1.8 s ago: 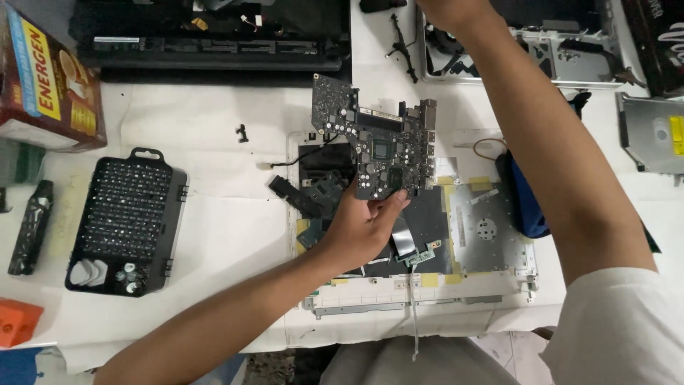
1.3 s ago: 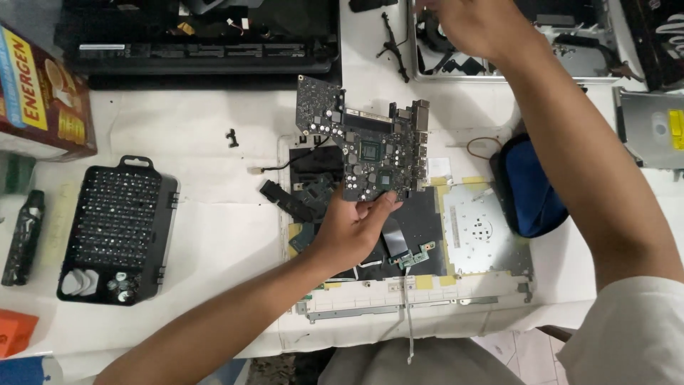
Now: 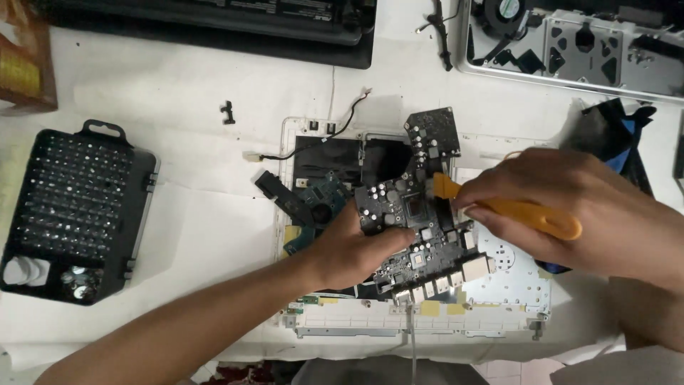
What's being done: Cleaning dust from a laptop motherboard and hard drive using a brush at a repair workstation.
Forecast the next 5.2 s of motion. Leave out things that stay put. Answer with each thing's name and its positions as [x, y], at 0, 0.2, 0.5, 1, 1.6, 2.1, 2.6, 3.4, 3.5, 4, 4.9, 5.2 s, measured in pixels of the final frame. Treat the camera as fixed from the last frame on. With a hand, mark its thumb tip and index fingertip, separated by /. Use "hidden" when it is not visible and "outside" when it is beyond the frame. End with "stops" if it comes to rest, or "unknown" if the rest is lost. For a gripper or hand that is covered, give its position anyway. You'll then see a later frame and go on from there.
black laptop motherboard: [419, 214] [421, 220] [420, 216] [423, 217] [422, 214] [424, 215] [422, 214] [432, 220] [426, 216] [421, 213] [415, 217] [410, 219]
orange-handled brush: [508, 209] [511, 209] [509, 237] [513, 240] [506, 220] [508, 226] [504, 247] [512, 238] [509, 231] [503, 216] [506, 198] [498, 223]
left hand: [415, 230]/[422, 231] [415, 240]/[413, 243] [410, 234]/[387, 245] [413, 236]/[405, 239] [415, 232]/[408, 241] [418, 233]/[432, 220] [417, 229]/[429, 228] [423, 244]/[404, 255] [420, 239]/[414, 246] [415, 231]/[345, 200] [412, 236]/[343, 195] [409, 233]/[330, 196]
right hand: [478, 224]/[461, 203] [478, 223]/[463, 208] [481, 252]/[464, 250] [481, 256]/[475, 260] [477, 229]/[463, 221] [478, 230]/[466, 230] [478, 259]/[469, 264] [480, 247]/[467, 255] [478, 239]/[464, 237] [475, 231]/[456, 220] [476, 217]/[464, 204] [479, 237]/[467, 244]

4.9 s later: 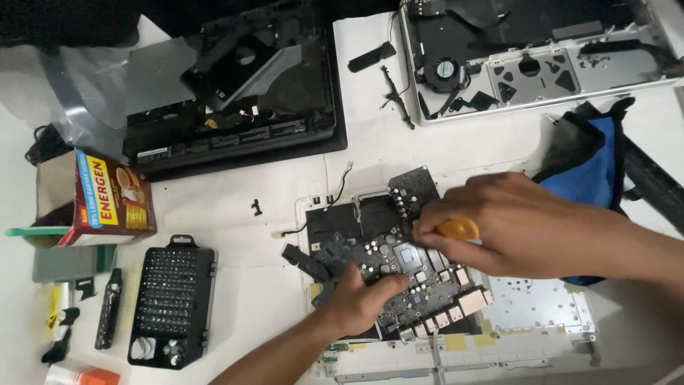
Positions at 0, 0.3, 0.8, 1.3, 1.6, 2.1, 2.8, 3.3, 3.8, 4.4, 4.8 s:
black laptop motherboard: [414, 258] [412, 260] [412, 260] [414, 261] [415, 264] [415, 263] [408, 251] [376, 198] [414, 199] stops
orange-handled brush: [449, 229] [454, 250] [480, 176] [459, 198] [485, 166] [472, 193] [471, 152] [453, 163] [465, 151] [459, 154] [455, 163]
small blue-green hard drive circuit board: [336, 260] [336, 260] [336, 260] [336, 260] [336, 260] [336, 260] hidden hidden [346, 264] [346, 265] [359, 268]
left hand: [405, 275]/[354, 251] [403, 273]/[345, 254] [409, 279]/[350, 258] [409, 279]/[352, 259] [409, 281]/[353, 260] [408, 282]/[373, 252] [409, 280]/[372, 306] [368, 244]/[368, 265] [356, 293]/[331, 243] [350, 294]/[336, 242] [367, 289]/[357, 251]
right hand: [424, 250]/[420, 241] [438, 266]/[435, 274] [449, 187]/[446, 193] [435, 213]/[431, 207] [451, 176]/[447, 187] [445, 218]/[439, 221] [453, 154]/[424, 156] [427, 206]/[428, 183] [451, 196]/[445, 179] [445, 200]/[443, 169] [450, 204]/[443, 164]

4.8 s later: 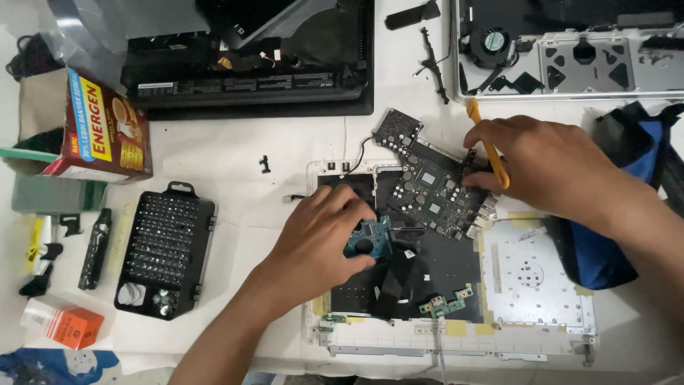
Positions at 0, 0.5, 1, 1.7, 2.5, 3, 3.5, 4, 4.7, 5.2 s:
black laptop motherboard: [433, 180] [418, 183] [428, 168] stops
orange-handled brush: [487, 143] [481, 183] [508, 207] [461, 216] [459, 268] [464, 259] [463, 254] [471, 240] [459, 254] [464, 269]
small blue-green hard drive circuit board: [367, 240] [356, 227] [401, 225] [425, 230] [426, 235] [428, 238] [430, 246] [431, 247] [425, 241] [427, 237]
left hand: [373, 262]/[367, 222] [385, 237]/[369, 240] [370, 190]/[382, 202] [416, 249]/[425, 190] [430, 265]/[437, 208] [423, 273]/[440, 209] [422, 267]/[440, 209] [419, 267]/[436, 209] [424, 267]/[439, 208] [423, 274]/[438, 209]
right hand: [474, 187]/[474, 143] [454, 223]/[450, 181] [475, 221]/[457, 187] [440, 234]/[417, 218] [485, 264]/[410, 270] [457, 273]/[424, 271] [448, 254]/[426, 257] [461, 248]/[432, 242] [443, 263]/[416, 262] [449, 277]/[420, 278]

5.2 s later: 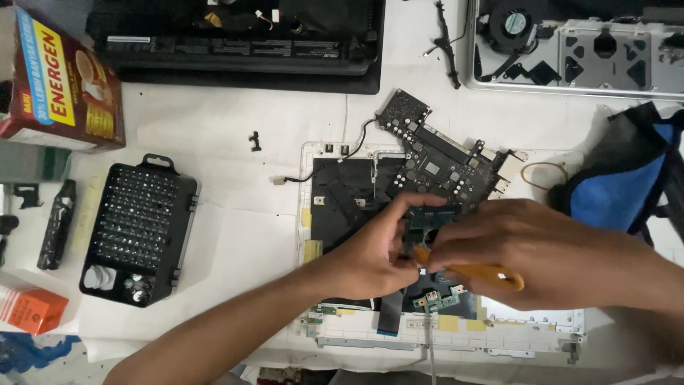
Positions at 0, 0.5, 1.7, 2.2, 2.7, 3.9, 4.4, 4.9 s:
orange-handled brush: [470, 271] [478, 260] [497, 257] [496, 243] [513, 233] [505, 267] [511, 238] [502, 246]
left hand: [424, 272]/[444, 204] [423, 246]/[441, 204] [423, 242]/[443, 206] [427, 243]/[444, 205] [424, 242]/[444, 206] stops
right hand: [454, 278]/[423, 277] [464, 268]/[434, 266] [490, 267]/[470, 275] [479, 250]/[453, 256] [491, 237]/[462, 244] [486, 268]/[463, 272] [484, 234]/[462, 239] [479, 240]/[456, 248]

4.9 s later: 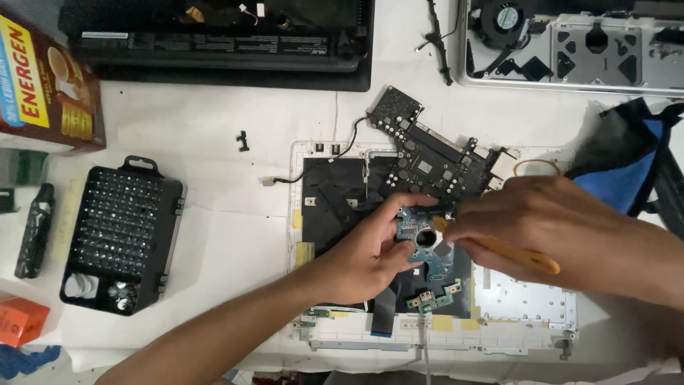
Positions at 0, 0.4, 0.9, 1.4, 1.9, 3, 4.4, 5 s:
orange-handled brush: [496, 246] [473, 263] [470, 247] [478, 249] [470, 264] [467, 253] [483, 243] [481, 240]
left hand: [415, 247]/[436, 205] [421, 255]/[438, 206] [417, 267]/[439, 207] [419, 265]/[438, 205] [415, 277]/[439, 209] [415, 269]/[438, 207] [414, 268]/[437, 204] [415, 262]/[438, 205]
right hand: [473, 240]/[449, 248] [442, 265]/[420, 268] [435, 245]/[417, 242] [443, 253]/[423, 249] [434, 273]/[411, 275] [435, 259]/[420, 256] [451, 246]/[427, 241] [449, 245]/[425, 235]

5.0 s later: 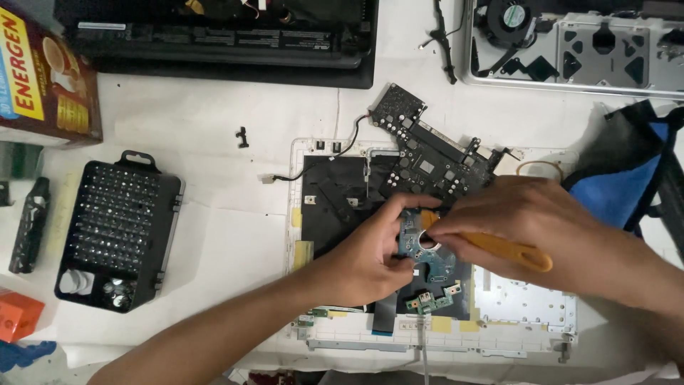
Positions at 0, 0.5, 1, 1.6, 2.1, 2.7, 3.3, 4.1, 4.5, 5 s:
orange-handled brush: [486, 242] [477, 262] [469, 252] [477, 251] [488, 249] [491, 257] [494, 275] [493, 287] [497, 290] [505, 261]
right hand: [454, 247]/[429, 235] [442, 270]/[421, 270] [431, 260]/[413, 250] [437, 256]/[422, 249] [453, 256]/[429, 249] [450, 267]/[437, 267] [456, 283]/[444, 295] [457, 296]/[472, 312] [459, 300]/[499, 308] [491, 257]/[447, 263]

